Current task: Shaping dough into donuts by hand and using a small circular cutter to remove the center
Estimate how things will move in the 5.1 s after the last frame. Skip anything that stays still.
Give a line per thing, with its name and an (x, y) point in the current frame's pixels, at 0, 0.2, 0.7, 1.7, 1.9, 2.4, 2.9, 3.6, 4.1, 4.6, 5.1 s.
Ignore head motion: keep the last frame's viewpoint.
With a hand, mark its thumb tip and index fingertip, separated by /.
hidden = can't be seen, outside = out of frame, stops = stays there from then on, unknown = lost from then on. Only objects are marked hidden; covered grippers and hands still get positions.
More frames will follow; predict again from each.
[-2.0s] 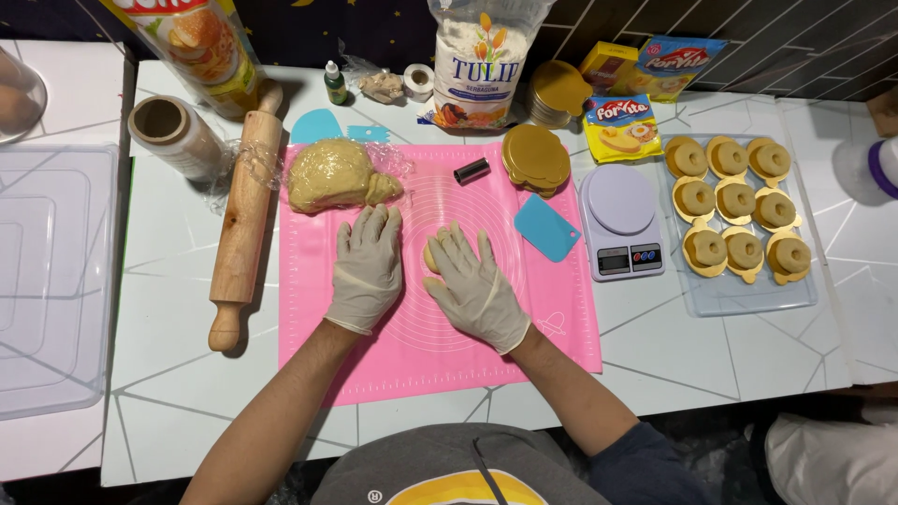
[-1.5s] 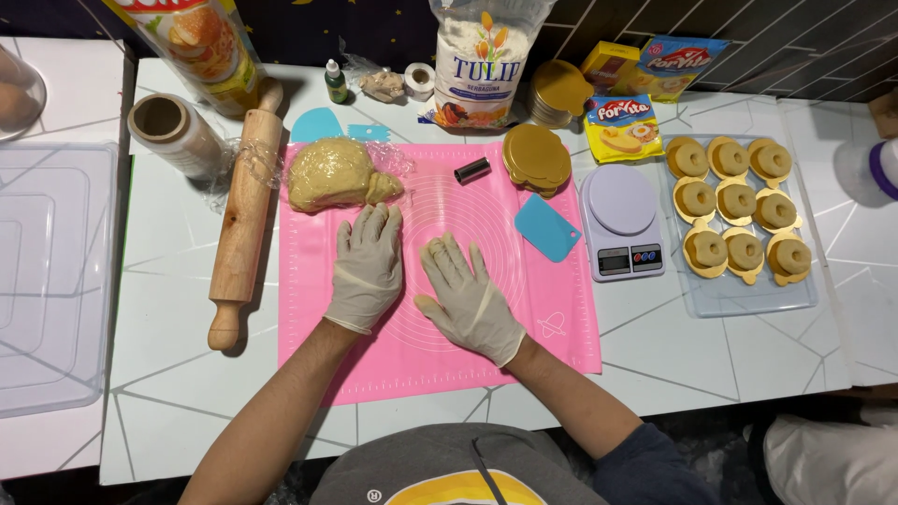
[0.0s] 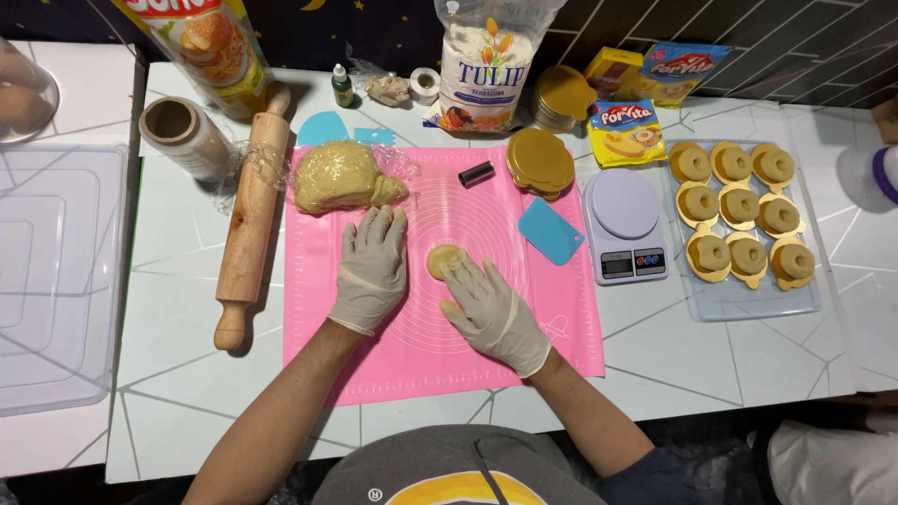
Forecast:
left hand: (401, 247)/(403, 214) (402, 246)/(403, 213) (468, 294)/(453, 248) (491, 305)/(465, 243) (493, 313)/(469, 247) (477, 300)/(467, 250) (407, 268)/(412, 229) (405, 267)/(415, 228) (409, 272)/(415, 228) stops
right hand: (440, 305)/(441, 269) (443, 307)/(445, 270) (504, 262)/(494, 247) (503, 260)/(488, 250) (503, 260)/(489, 249) (505, 260)/(489, 250) (440, 281)/(447, 243) (412, 307)/(427, 249) (409, 322)/(427, 260) (413, 317)/(426, 263) (419, 312)/(429, 263)

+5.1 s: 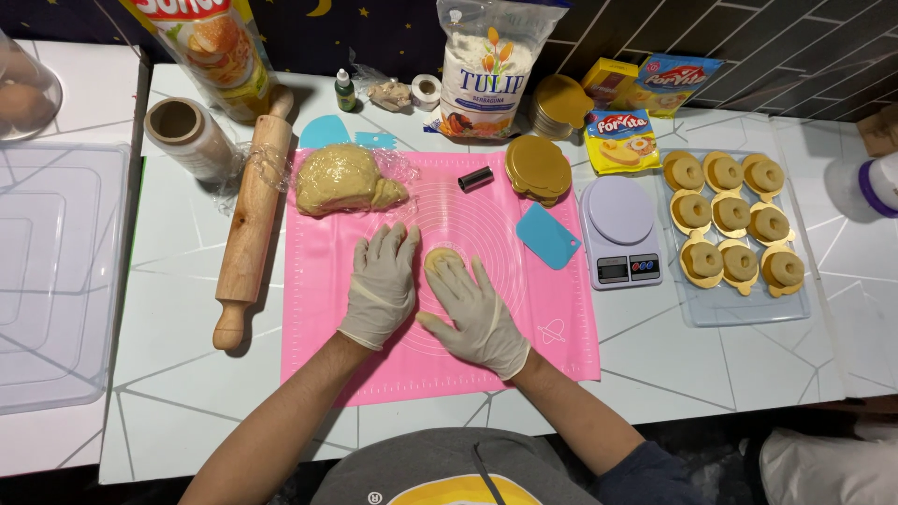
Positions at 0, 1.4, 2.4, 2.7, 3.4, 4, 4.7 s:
left hand: (411, 274)/(416, 229) (494, 316)/(465, 247) (404, 245)/(413, 220) (405, 250)/(415, 223) (404, 254)/(417, 228) (441, 281)/(451, 248) (488, 310)/(465, 251)
right hand: (417, 313)/(428, 265) (495, 251)/(487, 232) (417, 304)/(432, 249) (409, 312)/(427, 255) (414, 319)/(428, 263) (471, 268)/(479, 233) (484, 260)/(486, 234)

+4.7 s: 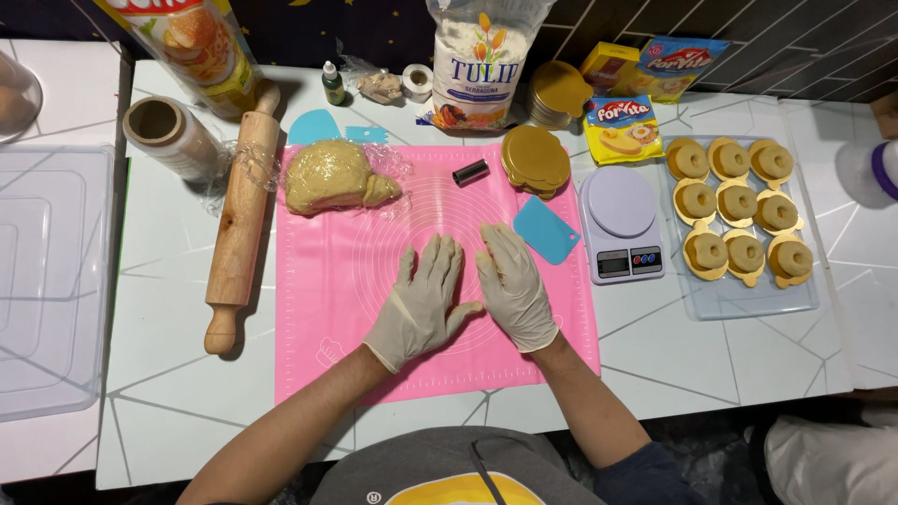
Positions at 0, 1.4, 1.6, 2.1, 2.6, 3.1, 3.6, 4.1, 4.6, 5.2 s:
left hand: (485, 309)/(461, 248) (405, 255)/(405, 219) (404, 256)/(405, 219) (405, 255)/(406, 219) (412, 257)/(415, 222) (475, 297)/(458, 250) (484, 319)/(464, 251) (482, 315)/(467, 254) (394, 249)/(400, 216) (399, 252)/(406, 221)
right hand: (480, 257)/(482, 230) (408, 306)/(421, 254) (408, 309)/(419, 257) (407, 327)/(419, 268) (446, 288)/(443, 259) (500, 255)/(487, 235) (495, 255)/(480, 238) (493, 254)/(480, 239) (425, 296)/(443, 246) (409, 315)/(429, 256)

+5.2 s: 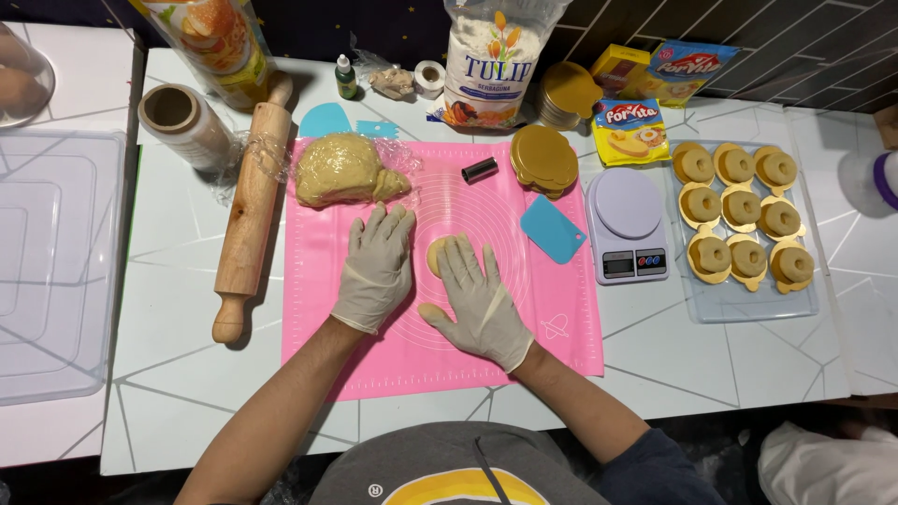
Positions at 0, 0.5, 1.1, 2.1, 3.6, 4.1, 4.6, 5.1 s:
left hand: (406, 247)/(414, 216) (406, 246)/(413, 216) (411, 250)/(420, 218) (493, 306)/(472, 242) (410, 244)/(420, 218) (485, 316)/(468, 252) (482, 308)/(468, 251) (485, 300)/(468, 242)
right hand: (416, 310)/(437, 252) (416, 316)/(433, 257) (417, 322)/(438, 259) (493, 253)/(489, 229) (436, 296)/(452, 251) (493, 251)/(495, 227) (490, 253)/(490, 228) (489, 252)/(487, 229)

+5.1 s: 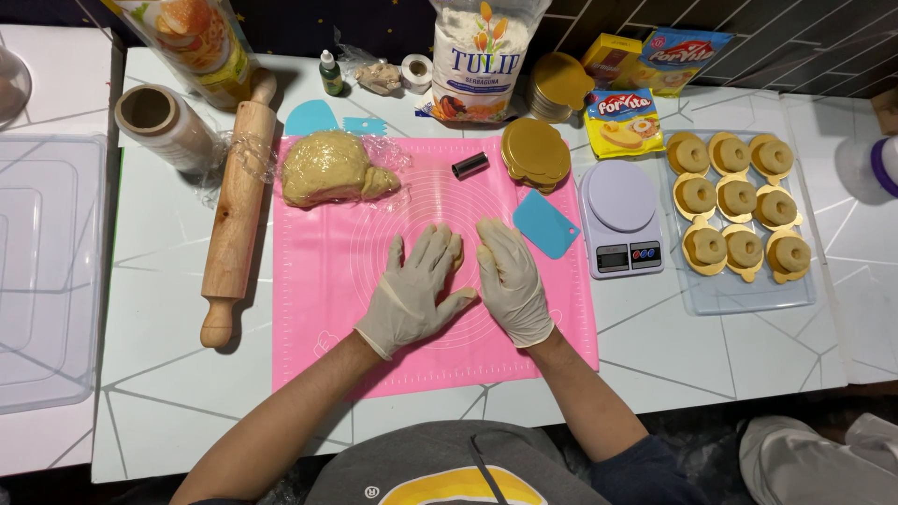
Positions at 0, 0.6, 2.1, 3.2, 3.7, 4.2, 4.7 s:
left hand: (477, 298)/(459, 240) (417, 240)/(418, 209) (387, 233)/(393, 208) (405, 241)/(420, 227) (431, 276)/(448, 243) (415, 257)/(424, 223) (412, 255)/(421, 222)
right hand: (481, 249)/(478, 225) (453, 268)/(460, 231) (413, 320)/(423, 265) (437, 317)/(452, 267) (433, 292)/(451, 243) (435, 278)/(455, 228) (418, 279)/(439, 222)

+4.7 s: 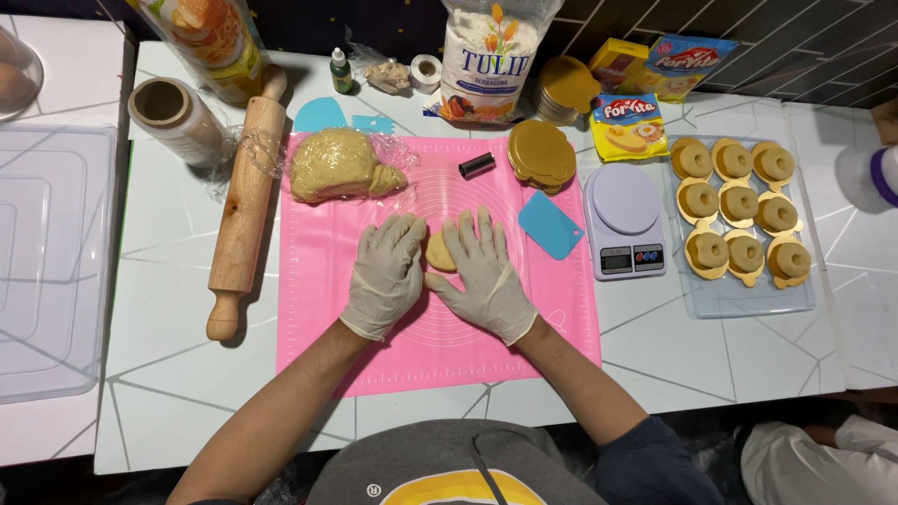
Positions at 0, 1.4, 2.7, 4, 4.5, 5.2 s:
left hand: (418, 254)/(427, 221) (410, 243)/(419, 218) (410, 242)/(419, 216) (459, 275)/(449, 226) (467, 277)/(462, 231) (434, 250)/(428, 212)
right hand: (423, 278)/(445, 222) (424, 299)/(429, 250) (435, 314)/(438, 255) (517, 238)/(505, 215) (507, 240)/(495, 218) (458, 268)/(462, 226)

